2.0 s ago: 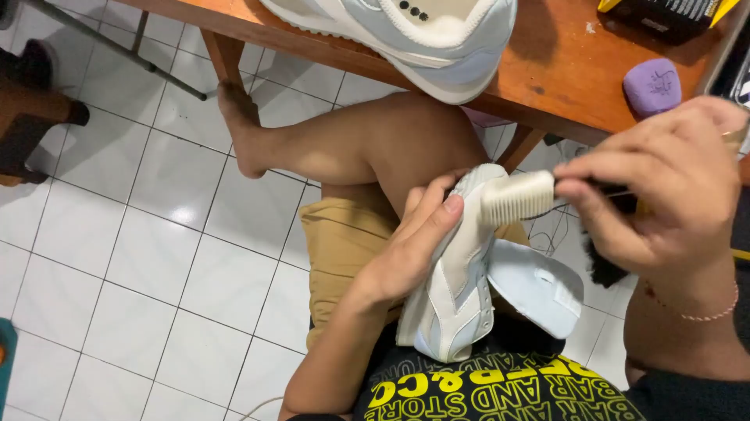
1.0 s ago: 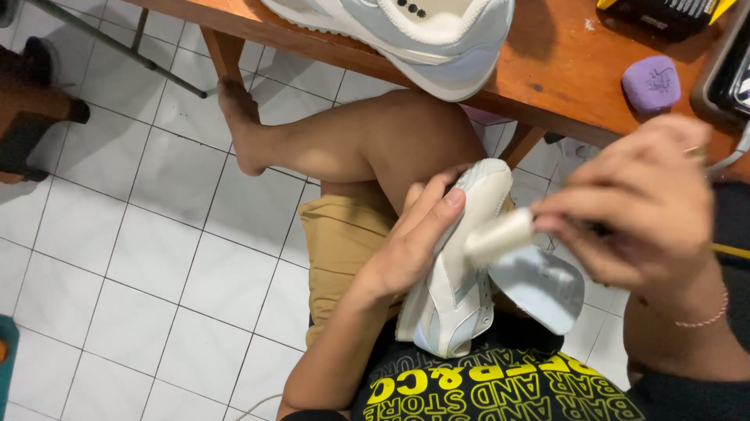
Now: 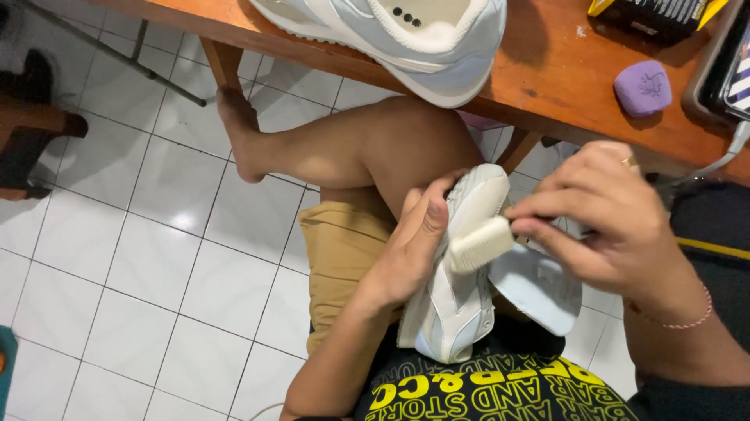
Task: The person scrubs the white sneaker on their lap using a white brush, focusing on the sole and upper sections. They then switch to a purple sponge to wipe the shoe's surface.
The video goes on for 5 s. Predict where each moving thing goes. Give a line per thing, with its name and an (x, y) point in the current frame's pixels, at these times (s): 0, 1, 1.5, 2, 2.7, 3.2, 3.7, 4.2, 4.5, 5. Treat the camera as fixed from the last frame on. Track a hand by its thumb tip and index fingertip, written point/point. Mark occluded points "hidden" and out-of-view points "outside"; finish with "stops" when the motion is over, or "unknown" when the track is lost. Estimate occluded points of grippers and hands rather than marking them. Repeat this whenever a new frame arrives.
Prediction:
white and pale blue sneaker: (459, 269) (457, 269) (463, 275) (457, 280) (459, 280) (460, 277) (459, 278) (446, 276) (430, 278) (431, 283)
white brush with black handle: (487, 242) (514, 207) (521, 265) (543, 193) (511, 236) (497, 239) (488, 268) (611, 175) (587, 160) (551, 171)
left hand: (434, 202)/(468, 173) (433, 205)/(467, 176) (443, 213)/(481, 182) (439, 216)/(479, 187) (427, 212)/(477, 184) (432, 205)/(474, 182) (426, 219)/(475, 184) (445, 248)/(453, 188) (423, 246)/(440, 190) (427, 264)/(449, 194)
right hand: (514, 232)/(512, 214) (535, 192)/(542, 185) (550, 251)/(548, 232) (567, 184)/(592, 174) (535, 226)/(555, 203) (516, 222)/(527, 206) (513, 256)/(524, 237) (640, 173)/(576, 174) (616, 175)/(558, 183) (577, 184)/(524, 200)

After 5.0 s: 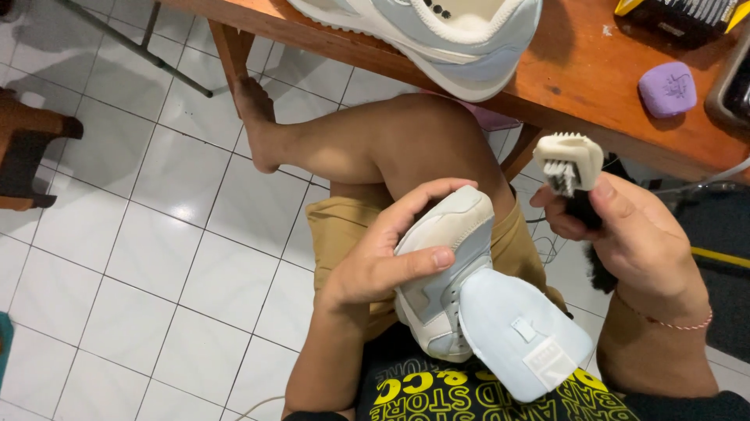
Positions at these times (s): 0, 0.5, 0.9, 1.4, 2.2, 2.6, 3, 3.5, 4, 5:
white and pale blue sneaker: (450, 275) (449, 273) (479, 280) (536, 296) (518, 249) (543, 229) (559, 223) (537, 202) (499, 192) (520, 327)
white brush with black handle: (571, 168) (536, 185) (549, 154) (595, 151) (597, 194) (638, 168) (670, 181) (590, 181) (678, 226) (639, 282)
left hand: (449, 255)/(470, 188) (445, 233)/(472, 186) (469, 227)/(513, 193) (544, 250)/(599, 201) (526, 184)/(549, 167) (543, 170)/(564, 157) (558, 155)/(574, 149) (520, 141)/(557, 149) (495, 127)/(547, 152) (483, 212)/(571, 249)
right hand: (597, 182)/(541, 197) (570, 197)/(539, 188) (575, 189)/(552, 171) (580, 203)/(594, 190) (629, 183)/(627, 171) (665, 159)/(666, 154) (717, 170)/(715, 161) (618, 173)/(628, 155) (723, 215)/(695, 202) (685, 284)/(672, 264)

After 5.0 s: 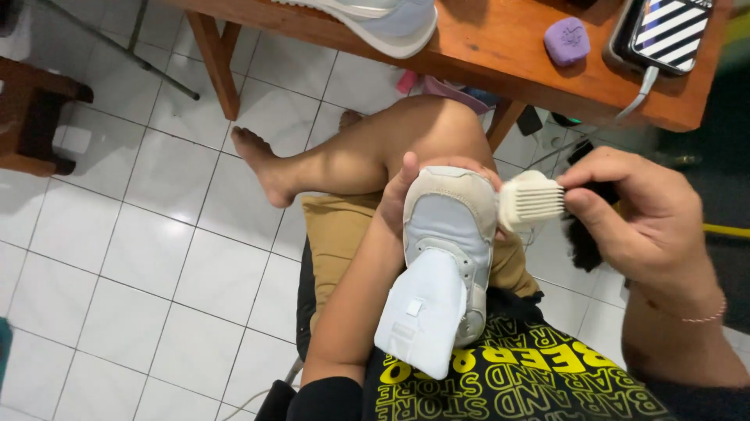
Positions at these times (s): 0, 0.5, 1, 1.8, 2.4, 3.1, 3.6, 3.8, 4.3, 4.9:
white and pale blue sneaker: (448, 251) (406, 218) (378, 289) (414, 226) (428, 218) (439, 215) (439, 203) (439, 203) (440, 206) (435, 213)
white brush with black handle: (538, 200) (613, 257) (521, 253) (434, 241) (484, 132) (505, 128) (484, 142) (491, 154) (498, 123) (497, 146)
left hand: (411, 154)/(484, 179) (358, 105)/(428, 129) (352, 179)/(401, 212) (404, 138)/(438, 160) (427, 137)/(447, 148) (453, 142)/(472, 165) (459, 128)/(483, 147) (461, 129)/(483, 151) (457, 130)/(482, 143) (449, 135)/(466, 155)
right hand: (569, 195)/(564, 183) (653, 247)/(626, 234) (543, 261)/(533, 243) (453, 228)/(454, 219) (505, 114)/(504, 104) (522, 105)/(521, 96) (501, 120)/(499, 119) (505, 132)/(500, 127) (519, 97)/(517, 91) (520, 120)/(512, 113)

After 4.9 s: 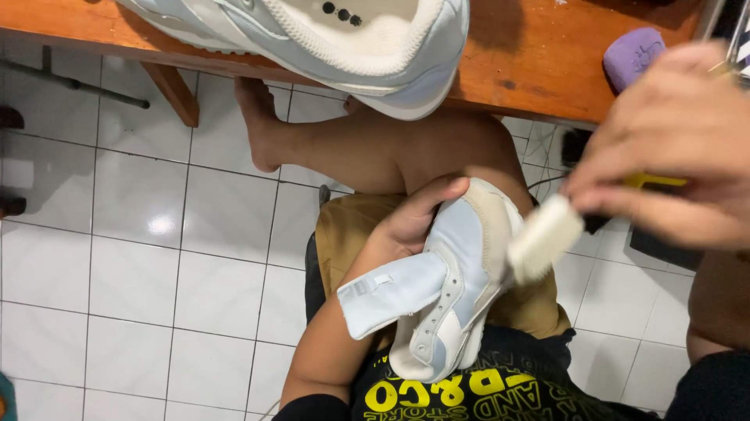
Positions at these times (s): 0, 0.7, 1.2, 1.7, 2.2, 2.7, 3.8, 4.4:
white and pale blue sneaker: (459, 278) (457, 281) (459, 280) (464, 283) (461, 286) (432, 302) (429, 295) (449, 279)
white brush with black handle: (548, 234) (539, 234) (543, 207) (523, 169) (525, 240) (625, 161) (491, 233) (523, 238)
left hand: (465, 181)/(488, 201) (468, 183)/(497, 210) (466, 182)/(495, 204) (473, 183)/(505, 190) (476, 186)/(507, 211) (391, 176)/(483, 216) (383, 255)/(445, 215) (431, 238)/(462, 201)
right hand: (578, 202)/(566, 189) (557, 207)/(551, 200) (574, 181)/(561, 163) (554, 146)/(555, 137) (552, 218)/(545, 203) (681, 136)/(663, 128) (516, 224)/(508, 212) (548, 229)/(538, 216)

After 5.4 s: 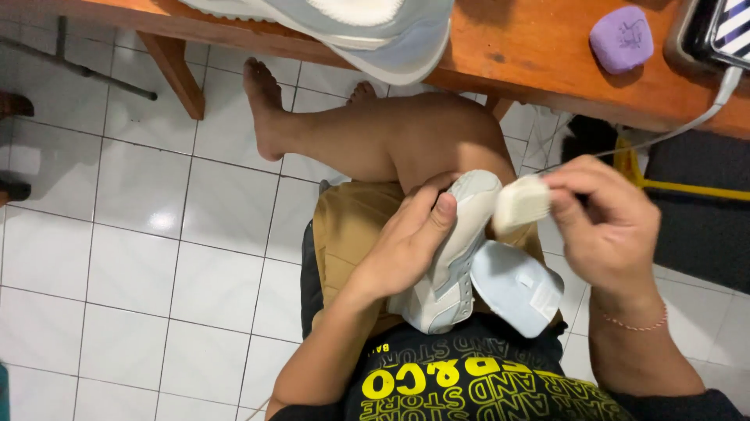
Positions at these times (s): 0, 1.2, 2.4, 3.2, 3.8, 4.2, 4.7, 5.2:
white and pale blue sneaker: (452, 254) (506, 262) (452, 267) (540, 252) (606, 201) (615, 182) (616, 196) (553, 246)
white brush with black handle: (527, 202) (499, 139) (548, 141) (517, 117) (575, 50) (584, 38) (594, 50) (573, 103)
left hand: (448, 197)/(459, 180) (501, 214)/(533, 173) (433, 217)/(466, 189) (537, 186)/(581, 163) (616, 120)/(630, 101) (626, 106)/(641, 92) (624, 131)/(647, 106) (554, 215)/(581, 171)
right hand: (548, 197)/(541, 186) (535, 195)/(539, 151) (586, 137)/(578, 132) (630, 129)/(646, 117) outside outside (660, 110)/(610, 60) (617, 157)/(588, 103)

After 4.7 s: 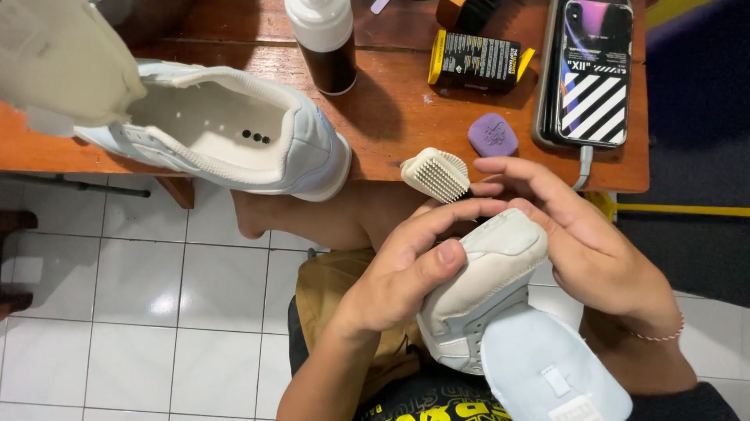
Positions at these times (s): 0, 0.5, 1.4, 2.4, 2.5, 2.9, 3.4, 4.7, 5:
white and pale blue sneaker: (480, 290) (437, 341) (387, 319) (388, 312) (390, 312) (371, 313) (371, 311) (379, 318) (377, 317)
white brush with black handle: (439, 177) (465, 193) (454, 293) (454, 249) (470, 241) (476, 225) (432, 270) (426, 258) (427, 253)
left hand: (461, 247)/(501, 205) (419, 323)/(461, 264) (371, 291)/(403, 246) (376, 283)/(400, 247) (377, 285)/(399, 249) (343, 284)/(378, 247) (348, 283)/(365, 241) (358, 283)/(370, 249) (358, 282)/(368, 247)
right hand: (515, 205)/(477, 162) (506, 237)/(478, 190) (467, 286)/(457, 265) (466, 242)/(463, 230) (482, 232)/(477, 229) (489, 225)/(476, 218) (447, 261)/(448, 250) (442, 252)/(441, 243) (441, 245)/(439, 239)

